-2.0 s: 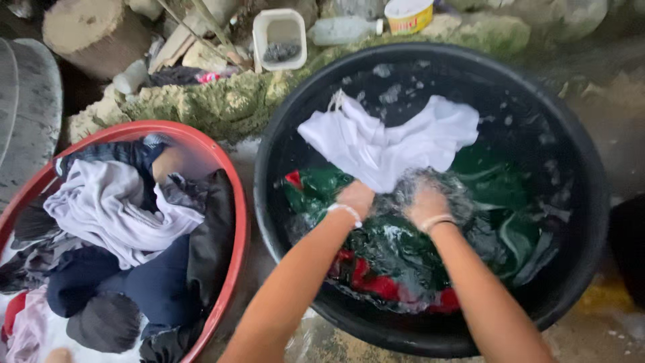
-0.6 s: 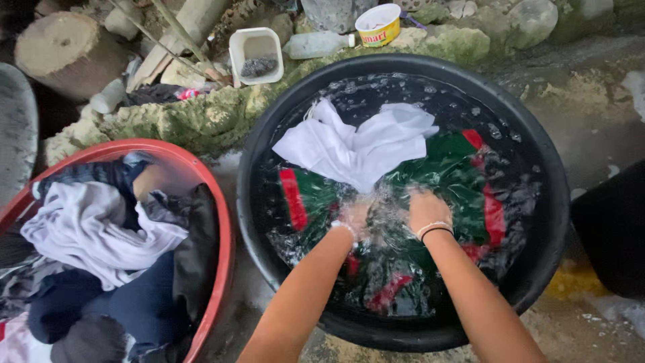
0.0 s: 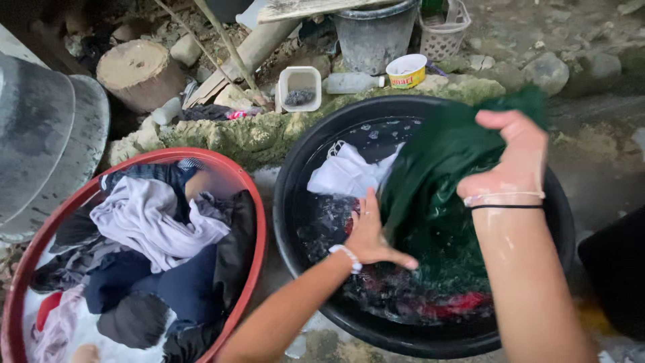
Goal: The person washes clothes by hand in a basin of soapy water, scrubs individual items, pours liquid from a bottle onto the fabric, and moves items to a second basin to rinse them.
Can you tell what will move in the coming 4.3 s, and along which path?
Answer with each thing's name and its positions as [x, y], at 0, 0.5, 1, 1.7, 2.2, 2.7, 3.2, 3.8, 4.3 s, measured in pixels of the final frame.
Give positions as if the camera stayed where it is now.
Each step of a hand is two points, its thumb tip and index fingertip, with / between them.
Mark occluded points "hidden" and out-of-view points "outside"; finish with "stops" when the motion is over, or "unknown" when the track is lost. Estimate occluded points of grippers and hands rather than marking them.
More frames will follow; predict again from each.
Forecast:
dark green garment with red trim: [443, 197] [424, 159] [412, 245] [433, 220] [407, 205] [408, 224] [390, 263] [428, 272] outside
left hand: [413, 270]/[371, 190] [389, 130]/[399, 125] [433, 212]/[429, 199] [384, 196]/[393, 201] [314, 169]/[358, 157] [344, 167]/[363, 177] [438, 217]/[432, 221] [484, 252]/[462, 229] outside
right hand: [474, 129]/[469, 114] [534, 207]/[500, 210] [439, 223]/[407, 213] [496, 213]/[469, 189] [483, 200]/[441, 183] [431, 212]/[438, 200] [345, 321]/[351, 316] [361, 296]/[355, 278] outside

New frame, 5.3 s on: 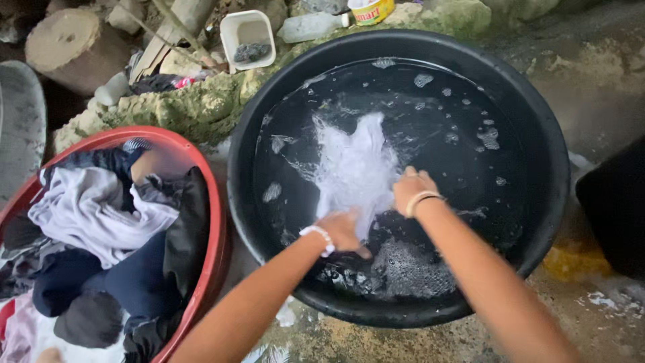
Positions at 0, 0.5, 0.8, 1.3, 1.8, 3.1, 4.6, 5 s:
white garment: [355, 173] [375, 205] [372, 223] [401, 178] [415, 205] [387, 176] [394, 208] [397, 203]
left hand: [365, 258]/[356, 214] [329, 176]/[341, 154] [428, 190]/[414, 185] [339, 136]/[315, 144] [343, 196]/[339, 169] [335, 106]/[320, 124] [413, 132]/[415, 100] [403, 243]/[393, 211]
right hand: [397, 201]/[401, 193] [450, 154]/[414, 154] [428, 190]/[401, 183] [454, 210]/[466, 203] [366, 198]/[370, 171] [422, 153]/[435, 148] [408, 168]/[410, 105] [410, 221]/[410, 212]

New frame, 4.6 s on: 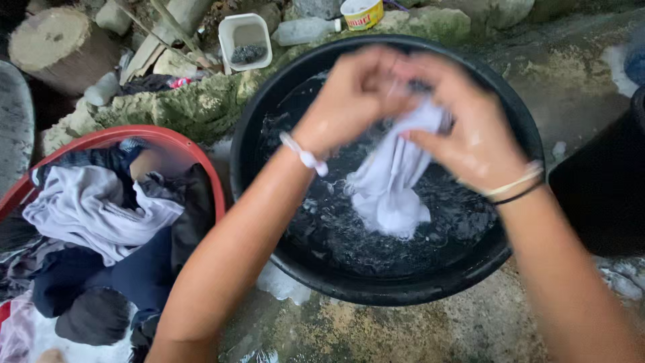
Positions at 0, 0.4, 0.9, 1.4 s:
white garment: [393, 176] [391, 189] [426, 141] [406, 152]
left hand: [409, 105]/[409, 74] [399, 227]/[388, 197] [399, 169]/[398, 153] [411, 127]/[414, 87]
right hand: [405, 137]/[407, 74] [405, 205]/[404, 197] [476, 95]/[455, 102] [447, 124]/[405, 123]

